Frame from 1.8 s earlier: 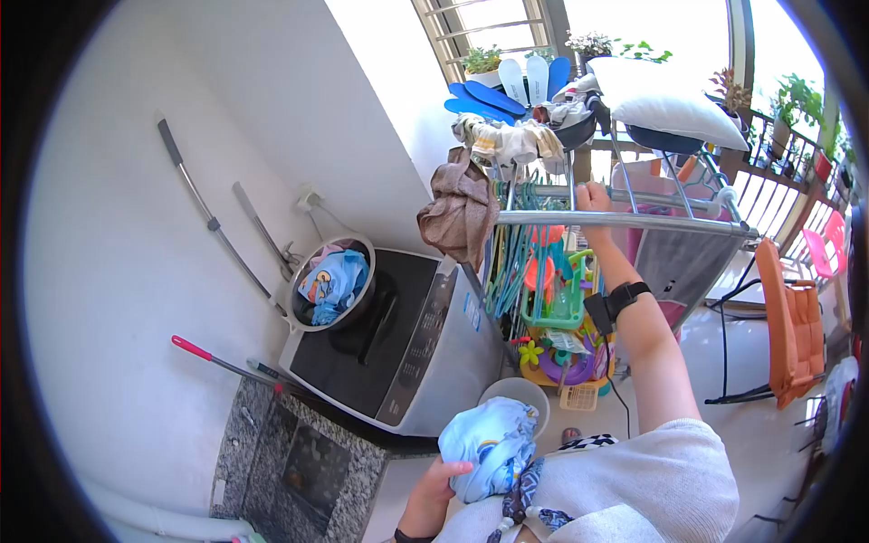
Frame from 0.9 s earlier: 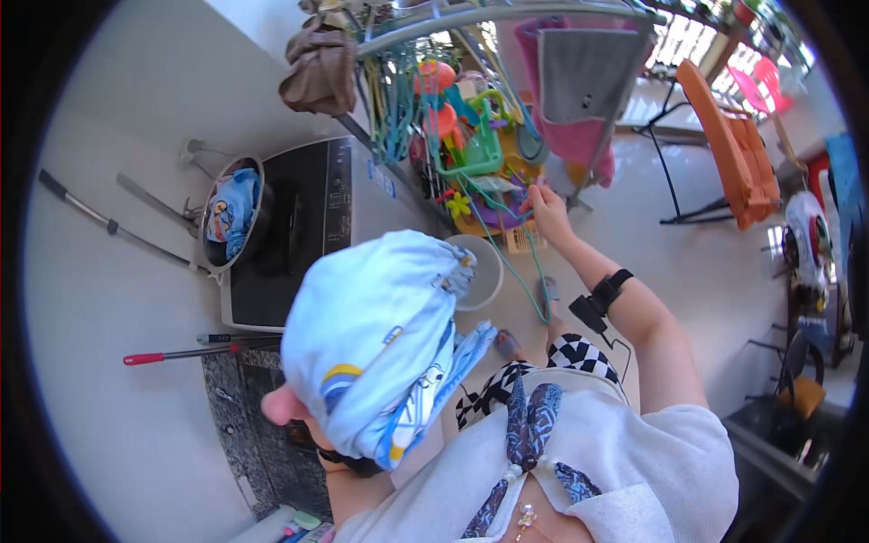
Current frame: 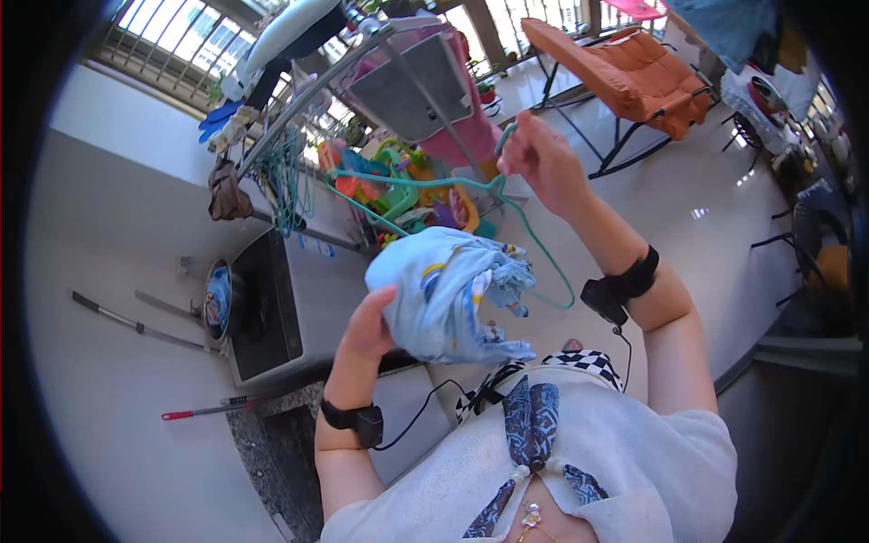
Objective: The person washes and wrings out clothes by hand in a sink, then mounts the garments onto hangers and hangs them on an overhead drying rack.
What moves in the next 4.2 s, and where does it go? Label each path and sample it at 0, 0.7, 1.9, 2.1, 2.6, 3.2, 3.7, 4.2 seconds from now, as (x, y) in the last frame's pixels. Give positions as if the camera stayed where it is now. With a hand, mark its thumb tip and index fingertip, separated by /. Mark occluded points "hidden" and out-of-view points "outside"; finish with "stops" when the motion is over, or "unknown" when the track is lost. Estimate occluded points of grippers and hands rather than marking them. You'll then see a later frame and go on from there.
light blue cloth with construction vehicle print: (445, 293) (546, 260) (534, 262) (543, 221) (643, 7) outside outside outside
green wire hanger: (468, 217) (628, 233) (544, 215) (572, 118) hidden hidden hidden hidden
left hand: (384, 282)/(416, 262) (513, 216)/(536, 215) (541, 182)/(552, 206) (549, 122)/(564, 142) unknown
right hand: (525, 112)/(527, 142) (677, 172)/(680, 172) (572, 125)/(573, 143) (623, 115)/(634, 93) unknown

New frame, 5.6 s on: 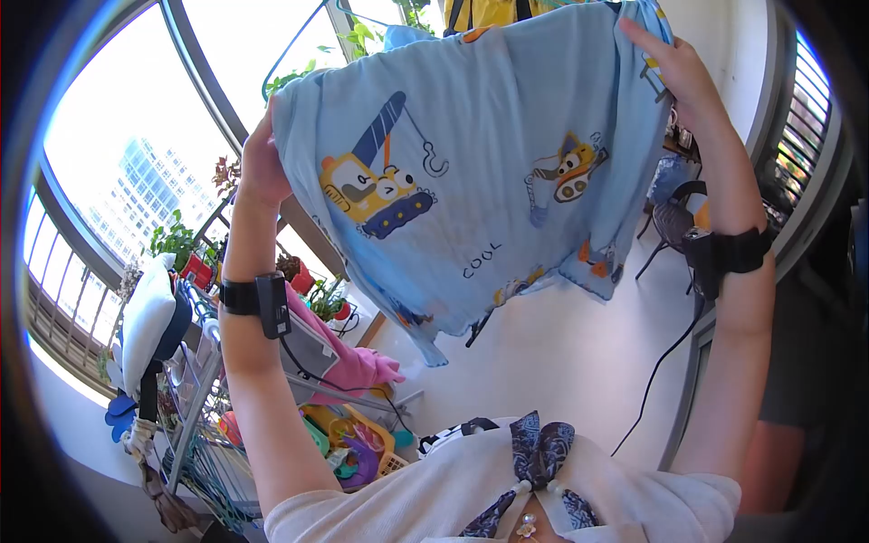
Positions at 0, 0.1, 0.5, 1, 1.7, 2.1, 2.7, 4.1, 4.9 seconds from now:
light blue cloth with construction vehicle print: (475, 170) (479, 177) (483, 186) (460, 177) (468, 173) (475, 183) (457, 176) (457, 201) (457, 201)
left hand: (279, 102)/(321, 91) (294, 113)/(317, 102) (265, 117)/(293, 96) (229, 61)/(263, 70) (233, 105)/(245, 95) (294, 86)/(259, 70) (237, 67)/(252, 62) outside outside
right hand: (628, 27)/(629, 40) (647, 46)/(645, 50) (668, 119)/(657, 115) (648, 15)/(642, 33) (662, 26)/(653, 13) (613, 58)/(638, 40) (651, 74)/(657, 66) (412, 507)/(407, 504) outside

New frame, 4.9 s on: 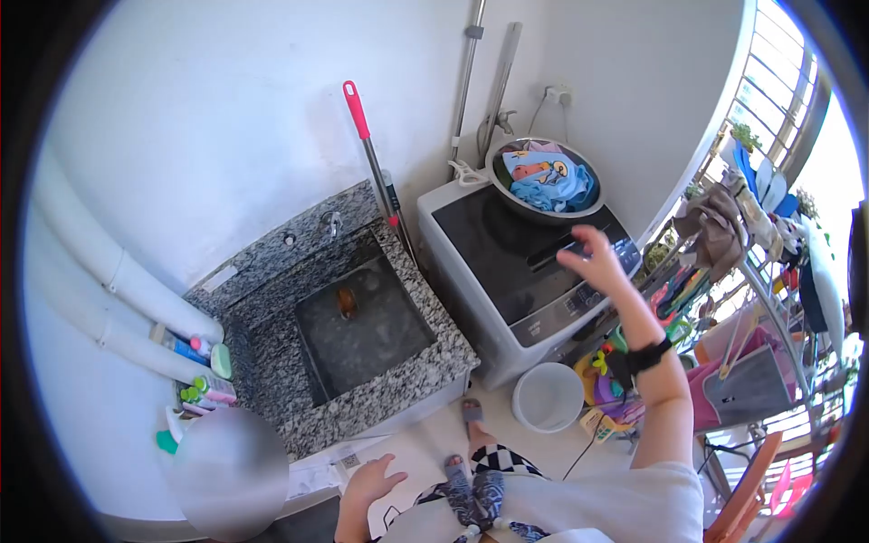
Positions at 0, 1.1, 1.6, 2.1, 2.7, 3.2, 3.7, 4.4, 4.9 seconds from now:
multicolored cartoon print cloth: (546, 176) (395, 274) (351, 340) (351, 340) (351, 340) (351, 340) (366, 336) (351, 323) (351, 323)
blue garment: hidden (533, 140) (542, 193) (567, 162) (315, 288) (287, 300) (324, 317) (311, 286) (223, 235)
left hand: (406, 474)/(391, 455) (332, 239)/(370, 229) (340, 330)/(345, 337) (345, 358)/(352, 360) (307, 310)/(314, 302) (294, 338)/(298, 347) (347, 336)/(337, 318) (299, 306)/(298, 295) (206, 244)/(192, 234)
right hand: (561, 255)/(577, 228) (409, 240)/(409, 216) (527, 182)/(561, 176) (562, 133)/(553, 136) (331, 251)/(336, 240) (335, 273)/(336, 275) (342, 325)/(334, 306) (344, 308)/(347, 304) (299, 258)/(309, 275)

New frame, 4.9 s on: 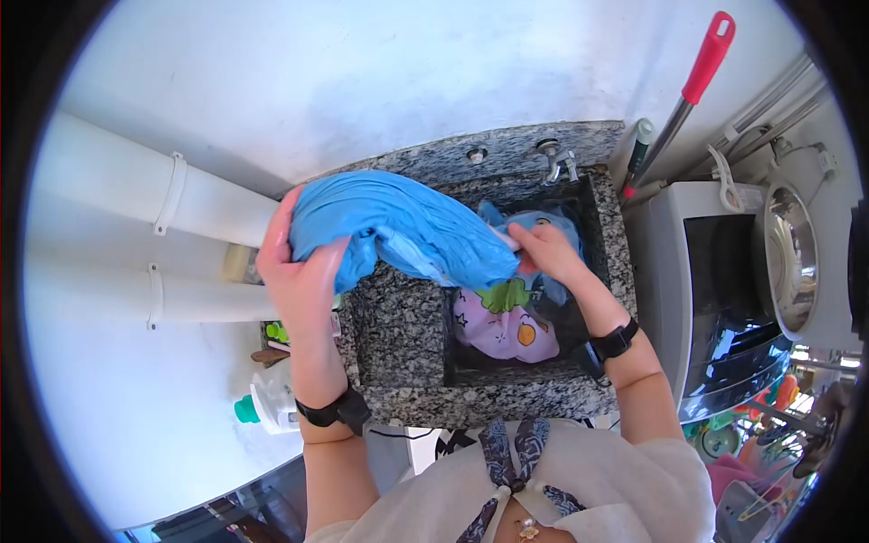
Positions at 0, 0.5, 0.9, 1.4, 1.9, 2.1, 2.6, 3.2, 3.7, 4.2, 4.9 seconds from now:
blue garment: (401, 228) (487, 257) (488, 254) (406, 287) (398, 288) (402, 290) (400, 280) (397, 290) (413, 304) (404, 287) (391, 299)
left hand: (346, 225)/(306, 182) (477, 272)/(469, 242) (478, 270)/(461, 251) (371, 309)/(362, 273) (395, 258)/(357, 267) (405, 280)/(371, 270) (393, 272)/(392, 272) (397, 274)/(391, 269) (408, 285)/(407, 282) (392, 256)/(389, 255) (395, 290)/(393, 289)
right hand: (510, 227)/(512, 250) (493, 278)/(499, 232) (507, 271)/(506, 237) (469, 243)/(451, 252) (427, 308)/(425, 298) (431, 291)/(421, 278) (396, 264)/(403, 262) (395, 277)/(395, 271) (416, 285)/(415, 279) (404, 251)/(417, 250) (405, 305)/(403, 300)

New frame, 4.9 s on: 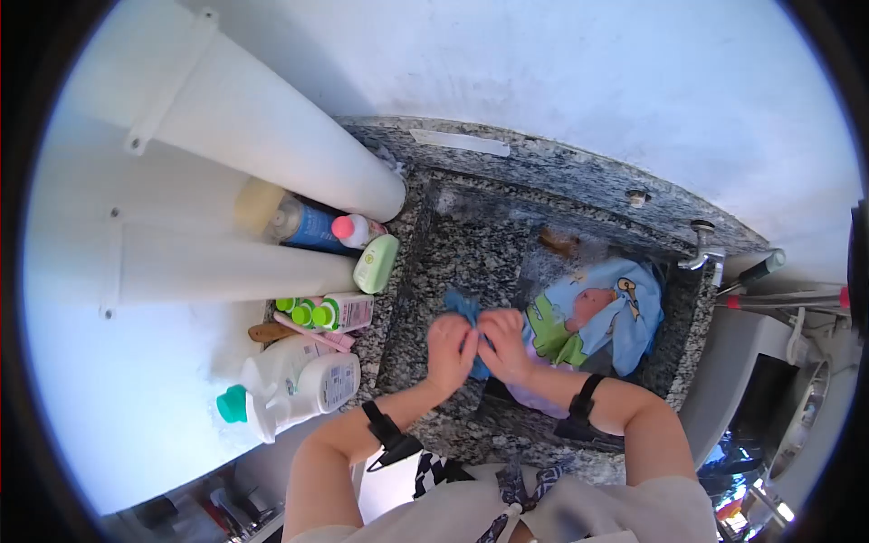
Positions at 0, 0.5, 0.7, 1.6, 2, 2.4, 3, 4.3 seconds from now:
blue garment: (472, 333) (469, 336) (463, 322) (559, 319) (598, 323) (571, 306) (586, 318) (472, 332)
left hand: (473, 314)/(468, 307) (470, 347)/(461, 337) (463, 331)/(457, 325) (418, 251)/(440, 258) (559, 308)/(569, 283) (562, 303)/(567, 283) (578, 348)/(594, 324) (473, 249)/(469, 258)
right hand: (479, 336)/(478, 328) (482, 360)/(481, 341) (469, 344)/(472, 327) (663, 364)/(659, 359) (594, 351)/(624, 320) (572, 315)/(585, 288) (611, 339)/(587, 349) (483, 253)/(489, 257)

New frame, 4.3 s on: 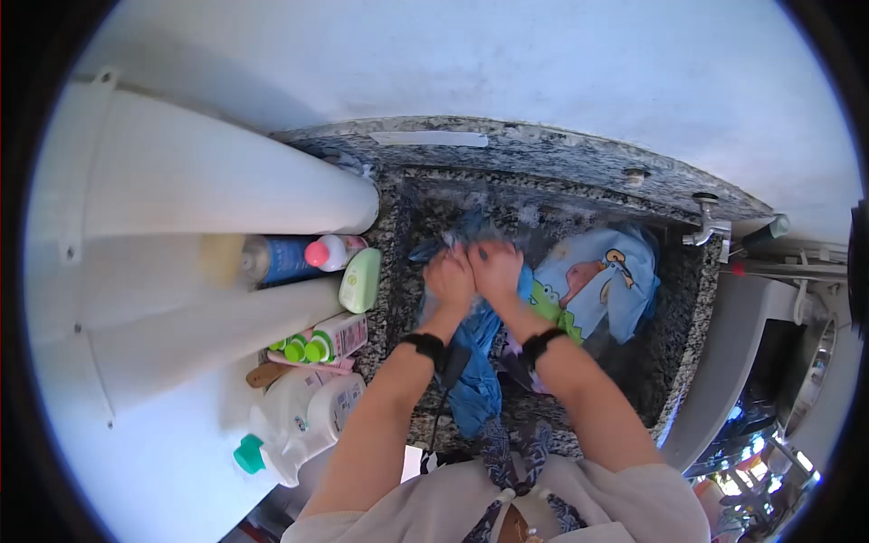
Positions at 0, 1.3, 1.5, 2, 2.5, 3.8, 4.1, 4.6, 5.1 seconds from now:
blue garment: (472, 333) (473, 348) (476, 339) (476, 332) (472, 357) (568, 281) (548, 267) (567, 302) (502, 381)
left hand: (460, 245)/(458, 254) (457, 268)/(455, 269) (463, 253)/(459, 256) (455, 222)/(451, 229) (464, 308)/(461, 307) (548, 329)/(551, 293) (544, 299)/(548, 266) (544, 332)/(557, 309) (452, 496)/(473, 480)
right hand: (472, 248)/(479, 251) (465, 264)/(473, 269) (461, 242)/(466, 252) (467, 222)/(472, 231) (477, 315)/(480, 312) (557, 285)/(575, 250) (552, 260)/(562, 237) (583, 284)/(581, 285) (517, 240)/(505, 241)

